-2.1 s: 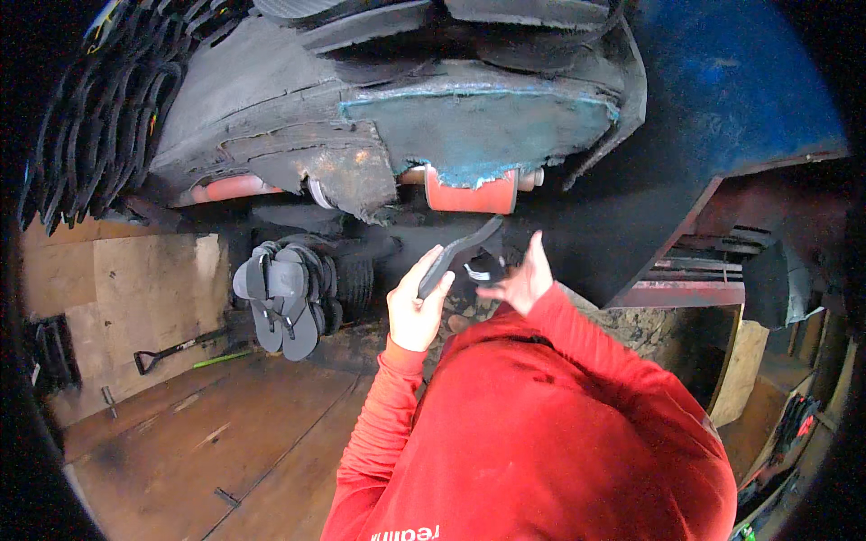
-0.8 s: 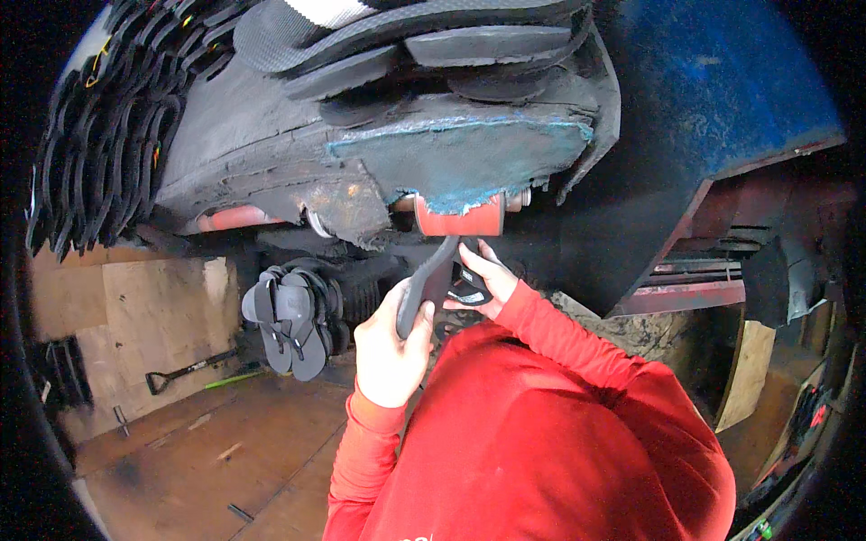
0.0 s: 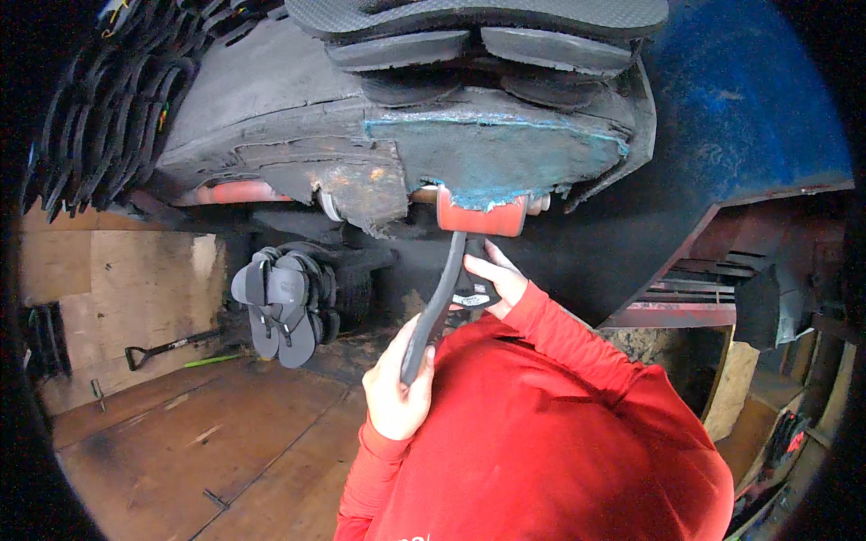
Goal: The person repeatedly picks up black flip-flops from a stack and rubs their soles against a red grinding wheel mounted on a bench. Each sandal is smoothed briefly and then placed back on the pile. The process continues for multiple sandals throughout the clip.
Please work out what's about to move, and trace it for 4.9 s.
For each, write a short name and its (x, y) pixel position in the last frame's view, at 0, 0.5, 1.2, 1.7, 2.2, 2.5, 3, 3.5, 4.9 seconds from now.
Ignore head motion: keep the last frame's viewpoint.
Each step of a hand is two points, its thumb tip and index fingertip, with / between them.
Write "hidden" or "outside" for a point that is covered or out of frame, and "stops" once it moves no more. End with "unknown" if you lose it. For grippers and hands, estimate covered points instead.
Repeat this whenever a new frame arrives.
black slide sandal with white logo: (444, 298) (450, 300) (480, 297) (472, 278) (459, 266) (469, 264) (478, 280) (486, 258) outside
left hand: (423, 357)/(411, 326) (468, 311)/(444, 253) (483, 312)/(461, 252) (477, 302)/(459, 261) (474, 259)/(449, 255) (483, 259)/(457, 250) (489, 245)/(465, 258) (487, 261)/(469, 239) (264, 362)/(274, 351)
right hand: (465, 259)/(461, 238) (459, 284)/(459, 240) (477, 277)/(472, 240) (466, 317)/(462, 274) (445, 312)/(454, 262) (459, 309)/(463, 260) (461, 319)/(467, 265) (487, 295)/(479, 258) outside

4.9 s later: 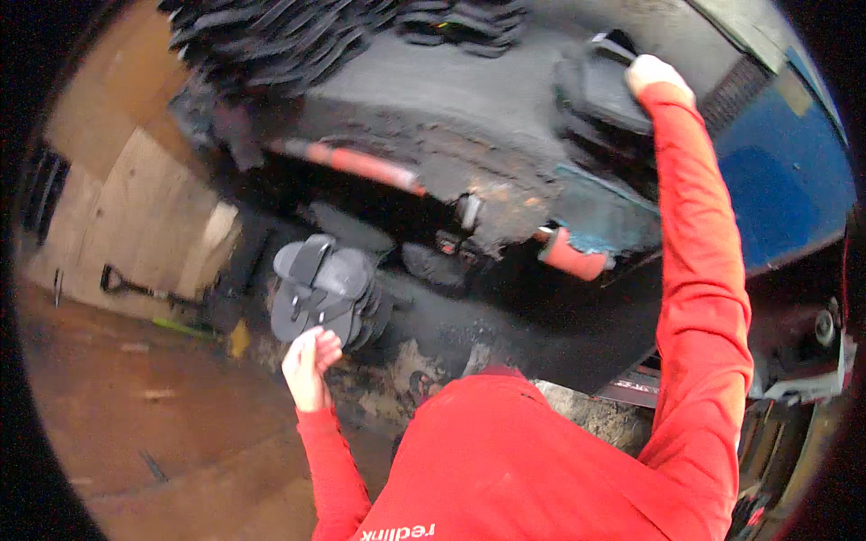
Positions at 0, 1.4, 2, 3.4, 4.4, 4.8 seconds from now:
black slide sandal with white logo: (606, 84) (568, 83) stops
black slide sandal: (322, 266) (508, 303) (507, 309) (506, 321) (499, 329) (503, 330)
left hand: (308, 335)/(319, 328) (545, 296)/(535, 282) (543, 307)/(533, 290) (521, 323)/(518, 296) (548, 303)/(541, 281) (548, 310)/(543, 282)
right hand: (636, 67)/(640, 71) (503, 333)/(526, 293) (516, 337)/(523, 301) (540, 320)/(536, 300) (540, 302)/(522, 299) (541, 300)/(519, 296)

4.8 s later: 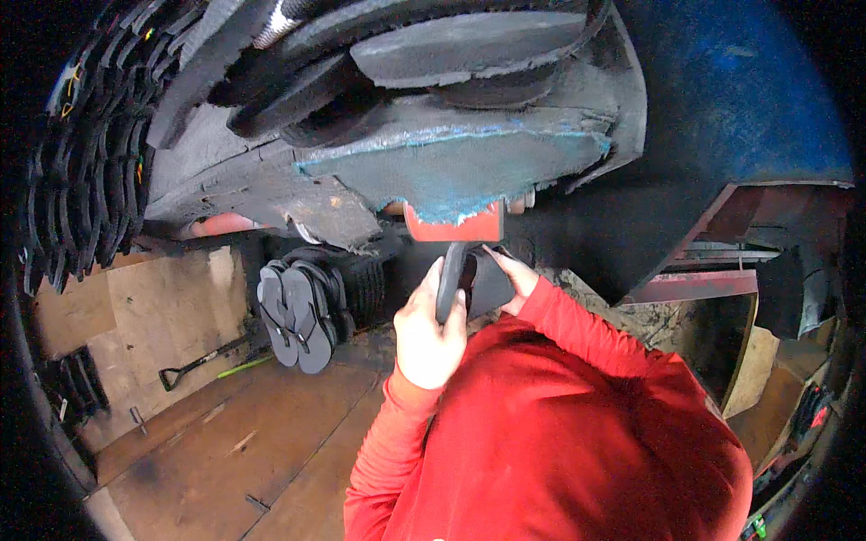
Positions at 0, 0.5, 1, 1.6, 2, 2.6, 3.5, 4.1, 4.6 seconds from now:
black slide sandal: (467, 280) (470, 276) (455, 277) (447, 315) (453, 304) (461, 313) (471, 309) (456, 287) (463, 262)
left hand: (456, 297)/(440, 260) (458, 296)/(446, 252) (461, 313)/(440, 253) (443, 365)/(427, 295) (435, 368)/(422, 303) (447, 380)/(432, 319) (475, 265)/(468, 226) (464, 260)/(438, 276) (469, 266)/(459, 249)
right hand: (479, 249)/(458, 247) (479, 242)/(459, 238) (463, 247)/(464, 220) (456, 274)/(477, 231) (460, 268)/(483, 219) (467, 279)/(466, 226) (464, 301)/(454, 229) (442, 338)/(439, 268) (473, 303)/(463, 258)

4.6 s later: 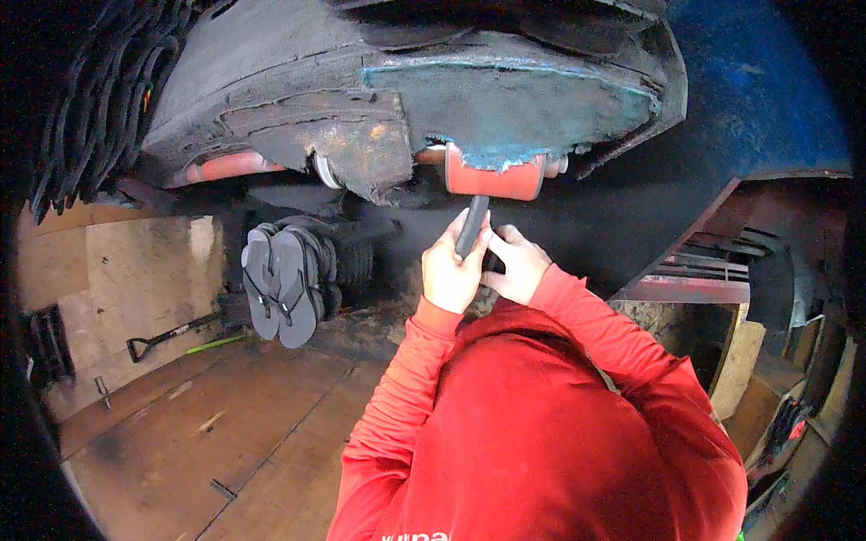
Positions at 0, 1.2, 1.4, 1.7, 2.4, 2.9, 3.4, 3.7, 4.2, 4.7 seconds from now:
black slide sandal: (475, 233) (486, 223) (484, 227) (464, 240) (461, 229) (457, 289) (458, 276) (458, 279) (461, 277) (479, 236)
left hand: (486, 233)/(475, 217) (502, 219)/(479, 212) (494, 240)/(478, 213) (449, 264)/(434, 236) (458, 242)/(446, 223) (454, 344)/(442, 300) (444, 337)/(430, 300) (453, 350)/(433, 317) (478, 240)/(452, 217) (487, 254)/(468, 205)
right hand: (479, 278)/(472, 231) (488, 262)/(479, 230) (496, 247)/(484, 218) (514, 224)/(499, 211) (485, 208)/(477, 205) (477, 240)/(476, 208) (484, 234)/(474, 207) (469, 288)/(489, 211) (460, 303)/(458, 233) (472, 283)/(485, 214)

